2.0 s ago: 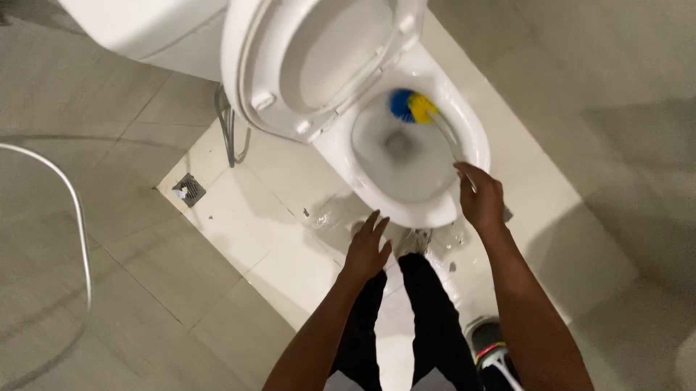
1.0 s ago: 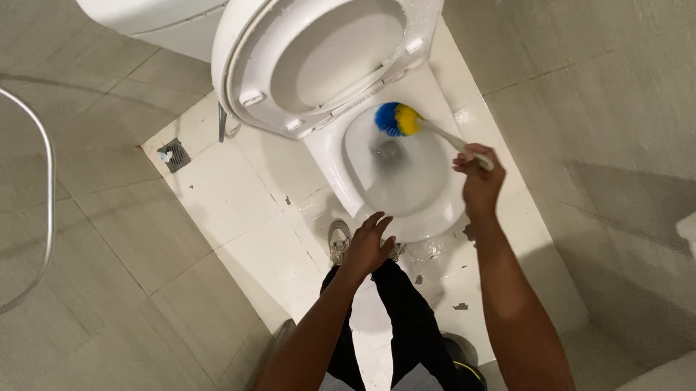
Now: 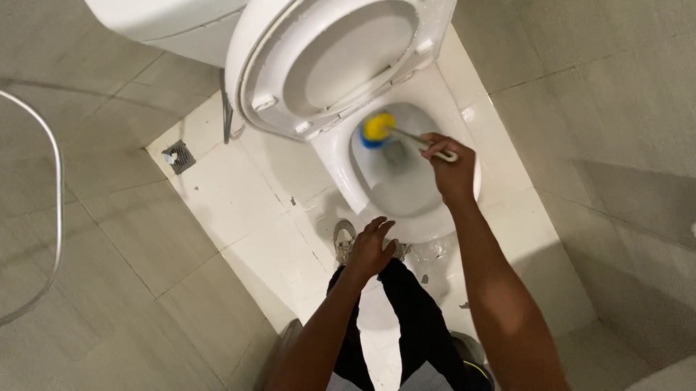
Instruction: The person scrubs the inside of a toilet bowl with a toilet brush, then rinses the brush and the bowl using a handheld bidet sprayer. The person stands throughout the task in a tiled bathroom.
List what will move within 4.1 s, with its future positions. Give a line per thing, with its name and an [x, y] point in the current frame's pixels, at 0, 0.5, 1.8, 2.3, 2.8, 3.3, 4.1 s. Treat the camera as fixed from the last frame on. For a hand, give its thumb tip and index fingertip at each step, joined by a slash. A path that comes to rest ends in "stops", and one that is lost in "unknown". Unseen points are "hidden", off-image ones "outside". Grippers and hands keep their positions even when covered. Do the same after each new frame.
blue and yellow toilet brush: [382, 127] [375, 142] [401, 209] [367, 181] [378, 208] [344, 199] [371, 234]
left hand: [395, 244]/[392, 222] [385, 253]/[384, 231] [378, 254]/[376, 231] [365, 255]/[362, 236] [355, 258]/[353, 238] [344, 257]/[343, 239] [364, 266]/[364, 246]
right hand: [424, 155]/[426, 155] [396, 173]/[397, 175] [430, 222]/[427, 224] [415, 233]/[410, 234] [382, 257]/[379, 260] [338, 296]/[341, 304] [359, 343]/[359, 343]

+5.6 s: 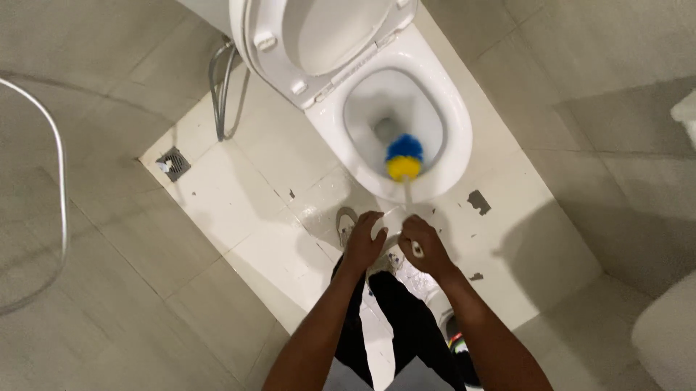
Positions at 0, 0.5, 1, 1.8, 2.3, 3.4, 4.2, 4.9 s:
blue and yellow toilet brush: [405, 171] [441, 73] [382, 95] [432, 133] [416, 123] [403, 134] [400, 146] [400, 156]
left hand: [385, 231]/[383, 214] [379, 224]/[378, 206] [375, 220]/[371, 202] [373, 232]/[375, 214] [374, 232]/[375, 216] [372, 229]/[369, 211] [375, 221]/[375, 204] [382, 216]/[382, 200]
right hand: [404, 243]/[408, 245] [406, 160]/[410, 164] [375, 180]/[371, 183] [422, 209]/[422, 208] [425, 183]/[422, 175] [418, 164]/[418, 163] [426, 190]/[424, 189] [458, 203]/[450, 200]

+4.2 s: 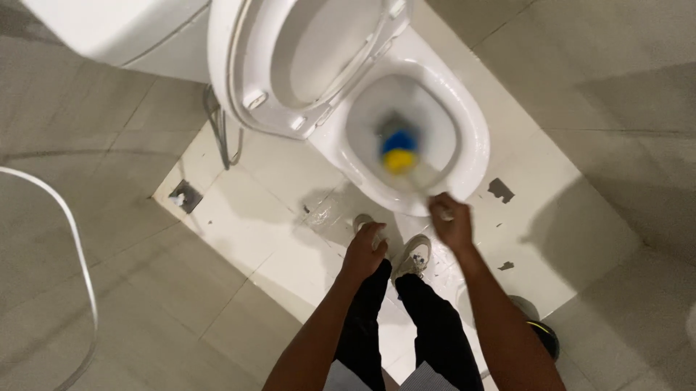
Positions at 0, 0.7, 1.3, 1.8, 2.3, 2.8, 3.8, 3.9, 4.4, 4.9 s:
blue and yellow toilet brush: [400, 163] [401, 172] [379, 175] [421, 114] [418, 125] [422, 110] [428, 122] [429, 131] [406, 131] [405, 133]
left hand: [386, 242]/[383, 224] [392, 238]/[390, 220] [390, 239]/[390, 221] [389, 237]/[387, 216] [400, 235]/[396, 215] [414, 230]/[409, 209] [414, 231]/[409, 211] [413, 235]/[407, 215] [412, 238]/[405, 219] [413, 239]/[407, 221]
right hand: [433, 205]/[431, 204] [469, 214]/[460, 212] [453, 245]/[445, 236] [452, 188]/[450, 174] [453, 176]/[447, 166] [470, 158]/[461, 149] [461, 152]/[458, 144] [472, 152]/[468, 147] [444, 147]/[437, 145] [433, 170]/[427, 164]

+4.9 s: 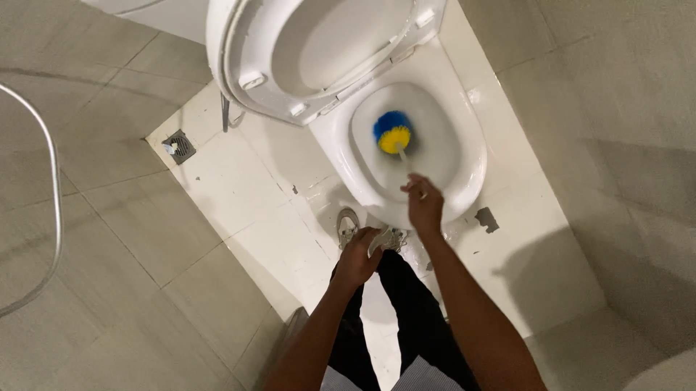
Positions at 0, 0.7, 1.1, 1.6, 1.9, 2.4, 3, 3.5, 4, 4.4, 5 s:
blue and yellow toilet brush: [396, 141] [403, 144] [389, 151] [360, 138] [382, 127] [365, 110] [374, 109] [412, 80] [345, 142] [374, 170] [334, 173]
left hand: [381, 248]/[379, 229] [378, 251]/[377, 233] [376, 256]/[374, 237] [369, 256]/[367, 237] [364, 259]/[364, 240] [359, 252]/[359, 232] [353, 253]/[355, 233] [342, 269]/[343, 248] [330, 239]/[337, 234] [334, 237]/[338, 228] [339, 251]/[341, 238]
right hand: [416, 183]/[411, 176] [409, 173]/[412, 167] [418, 184]/[416, 180] [383, 182]/[383, 181] [407, 159]/[405, 154] [397, 198]/[395, 182] [382, 191]/[379, 180] [384, 187]/[377, 183] [342, 261]/[341, 246] [362, 242]/[380, 220] [378, 263]/[378, 242]

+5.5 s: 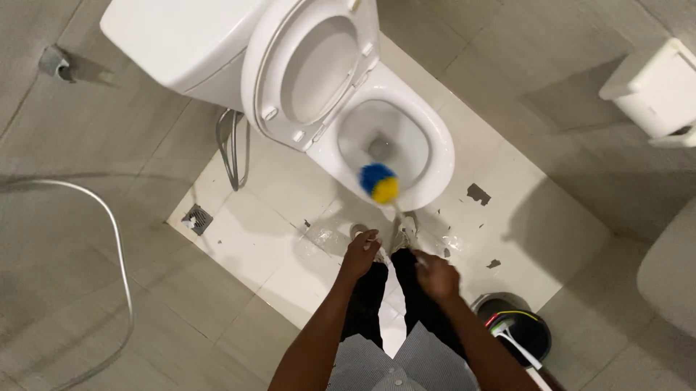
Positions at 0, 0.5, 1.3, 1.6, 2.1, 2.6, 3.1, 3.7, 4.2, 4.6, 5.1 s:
blue and yellow toilet brush: [386, 192] [437, 130] [390, 100] [352, 132] [369, 115] [356, 67] [284, 141] [293, 123] [286, 185] [296, 196] [297, 178]
left hand: [379, 240]/[377, 232] [382, 249]/[378, 235] [392, 233]/[386, 219] [403, 235]/[394, 220] [394, 243]/[385, 229] [381, 248]/[373, 234] [355, 265]/[346, 250] [326, 276]/[323, 262] [328, 278]/[324, 264] [325, 279]/[321, 266] [318, 284]/[316, 269]
right hand: [418, 268]/[414, 251] [436, 210]/[446, 186] [416, 175]/[422, 161] [388, 194]/[382, 185] [404, 176]/[398, 181] [382, 197]/[385, 176] [340, 272]/[343, 240] [339, 259]/[345, 231] [328, 288]/[335, 262] [324, 274]/[329, 255] [323, 255]/[321, 250]

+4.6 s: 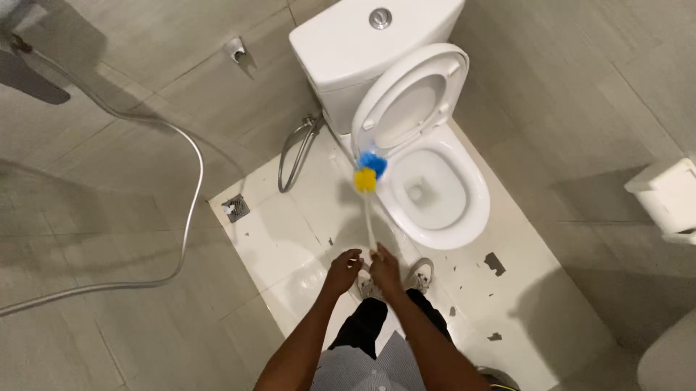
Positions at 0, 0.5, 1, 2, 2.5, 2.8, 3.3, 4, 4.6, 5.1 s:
blue and yellow toilet brush: [365, 182] [373, 168] [369, 179] [393, 162] [402, 160] [452, 136] [451, 135] [382, 156] [407, 108] [433, 94]
left hand: [363, 260]/[361, 251] [355, 263]/[355, 252] [359, 262]/[358, 252] [354, 264]/[352, 253] [383, 249]/[380, 240] [406, 243]/[400, 234] [411, 242]/[404, 235] [395, 245]/[390, 238] [382, 233]/[380, 221] [371, 238]/[371, 227]
right hand: [369, 249]/[374, 239] [375, 231]/[370, 231] [375, 228]/[373, 224] [406, 200]/[403, 206] [426, 217]/[423, 204] [454, 186]/[454, 180] [461, 187]/[459, 182] [453, 205]/[433, 209] [402, 227]/[415, 201] [421, 199]/[431, 180]

